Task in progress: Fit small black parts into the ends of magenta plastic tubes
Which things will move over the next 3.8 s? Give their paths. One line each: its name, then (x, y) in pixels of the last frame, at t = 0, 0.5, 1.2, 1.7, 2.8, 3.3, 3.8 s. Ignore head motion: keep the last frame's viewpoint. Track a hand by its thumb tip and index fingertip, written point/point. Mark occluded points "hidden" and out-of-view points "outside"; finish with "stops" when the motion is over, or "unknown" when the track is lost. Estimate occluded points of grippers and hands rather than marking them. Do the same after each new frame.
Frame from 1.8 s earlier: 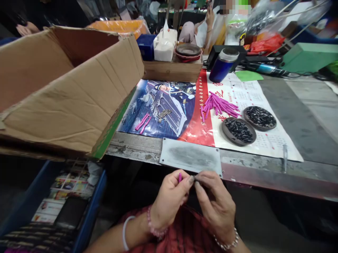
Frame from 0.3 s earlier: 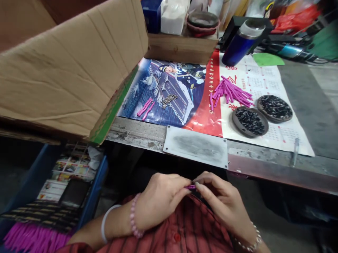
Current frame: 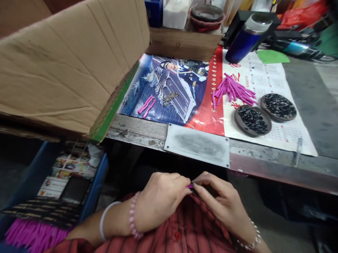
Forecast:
magenta plastic tube: (190, 186) (193, 187) (188, 180) (185, 176) (164, 171) hidden hidden
left hand: (190, 188)/(191, 188) (195, 189)/(193, 187) (192, 185)/(194, 183) (179, 175)/(185, 180) (159, 170)/(163, 171) unknown
right hand: (195, 185)/(193, 190) (196, 187)/(197, 190) (197, 177)/(203, 191) (199, 156)/(200, 170) (166, 106)/(168, 105) (194, 150)/(191, 154) unknown

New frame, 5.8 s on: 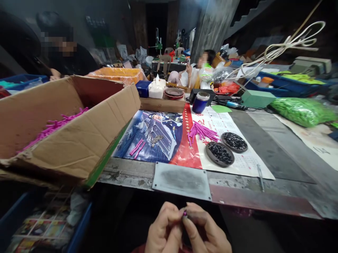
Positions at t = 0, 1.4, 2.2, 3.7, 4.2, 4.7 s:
magenta plastic tube: (185, 214) (179, 210) hidden (191, 215) (193, 214) (192, 211)
left hand: (180, 220)/(184, 225) (172, 218)/(178, 218) (177, 216)/(181, 221) unknown
right hand: (185, 216)/(183, 219) (176, 212)/(173, 220) (183, 208)/(182, 216) (192, 218)/(189, 233) (194, 216)/(190, 228) (192, 216)/(191, 218)

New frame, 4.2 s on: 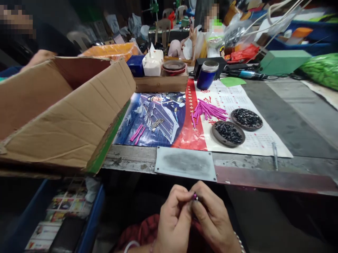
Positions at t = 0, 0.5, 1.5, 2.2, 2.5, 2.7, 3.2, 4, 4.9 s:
magenta plastic tube: (194, 197) (193, 193) (193, 193) (189, 189) (191, 191) (194, 192) (197, 199) (198, 200) (186, 191)
small metal piece: (196, 198) (195, 196) hidden hidden (192, 192) (194, 194) (199, 200) (199, 201) hidden
left hand: (190, 200)/(195, 203) (187, 199)/(193, 198) (188, 200)/(193, 199) (186, 195)/(190, 196) (187, 197)/(191, 198) (190, 197)/(193, 197) (192, 204)/(197, 205) (193, 204)/(197, 209) (180, 198)/(186, 201)
right hand: (194, 199)/(191, 209) (193, 198)/(192, 200) (193, 195)/(191, 200) (190, 192)/(188, 196) (190, 194)/(191, 200) (194, 195)/(192, 197) (198, 203)/(193, 203) (195, 200)/(197, 202) (188, 194)/(182, 195)

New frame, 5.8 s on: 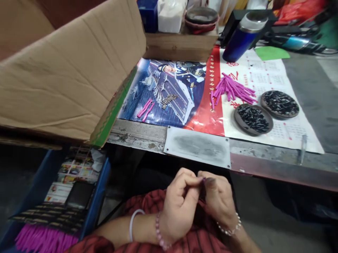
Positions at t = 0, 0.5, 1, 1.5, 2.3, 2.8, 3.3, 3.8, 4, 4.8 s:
magenta plastic tube: (204, 180) (202, 178) (191, 172) (191, 163) (191, 151) (202, 169) (205, 173) (208, 177) (209, 178) (204, 174)
small metal piece: hidden (208, 178) (200, 173) hidden hidden hidden hidden hidden hidden hidden
left hand: (197, 185)/(204, 188) (202, 183)/(206, 185) (196, 173)/(198, 176) (179, 142)/(186, 146) (195, 150)/(199, 156) (205, 176)/(206, 175) (205, 184)/(214, 180) (205, 185)/(214, 184) (207, 185)/(213, 183) (200, 181)/(205, 177)
right hand: (212, 177)/(208, 196) (211, 172)/(212, 176) (250, 159)/(226, 173) (254, 148)/(242, 149) (244, 163)/(240, 159) (207, 174)/(205, 177) (212, 175)/(208, 186) (213, 175)/(209, 188) (214, 172)/(211, 179) (218, 173)/(206, 175)

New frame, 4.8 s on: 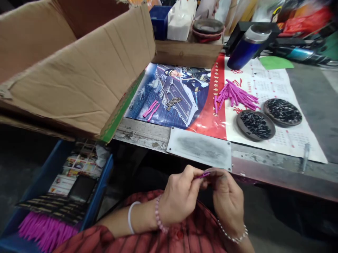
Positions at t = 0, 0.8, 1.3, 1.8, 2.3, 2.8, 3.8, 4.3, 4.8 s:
magenta plastic tube: (205, 175) (202, 175) (200, 178) (149, 106) (154, 101) (152, 108) stops
magenta plastic tube: (215, 105) (215, 105) (215, 105) (215, 105) (215, 105) (214, 102) (198, 147) (202, 181) hidden
left hand: (200, 180)/(206, 177) (195, 179)/(199, 179) (194, 181)/(198, 183) (145, 106)/(148, 105) (157, 100)/(160, 95) (215, 100)/(215, 91) (209, 145)/(199, 140) (198, 181)/(204, 187) unknown
right hand: (218, 173)/(207, 175) (216, 172)/(207, 176) (203, 173)/(204, 178) (240, 151)/(233, 152) (240, 149)/(233, 150) (240, 147)/(239, 147) (215, 164)/(213, 167) (226, 166)/(224, 169) (247, 132)/(245, 134)

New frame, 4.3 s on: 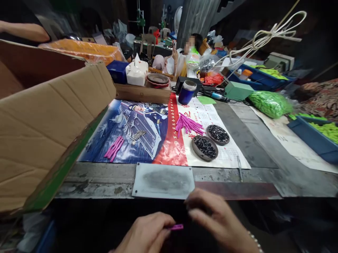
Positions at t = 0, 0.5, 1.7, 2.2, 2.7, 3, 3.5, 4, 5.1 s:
magenta plastic tube: (175, 228) hidden (160, 219) (160, 221) (174, 227) (174, 234) (172, 235) (173, 235) (157, 220)
small black part: hidden hidden (173, 216) (169, 224) (180, 227) (176, 231) (173, 235) hidden hidden
right hand: (190, 203)/(189, 206) (203, 157)/(202, 159) (175, 213)/(174, 215) (172, 228)/(167, 230) (183, 225)/(182, 230) (179, 226)/(179, 236) (175, 239)/(171, 240) (174, 229)/(182, 244) (157, 208)/(164, 224)

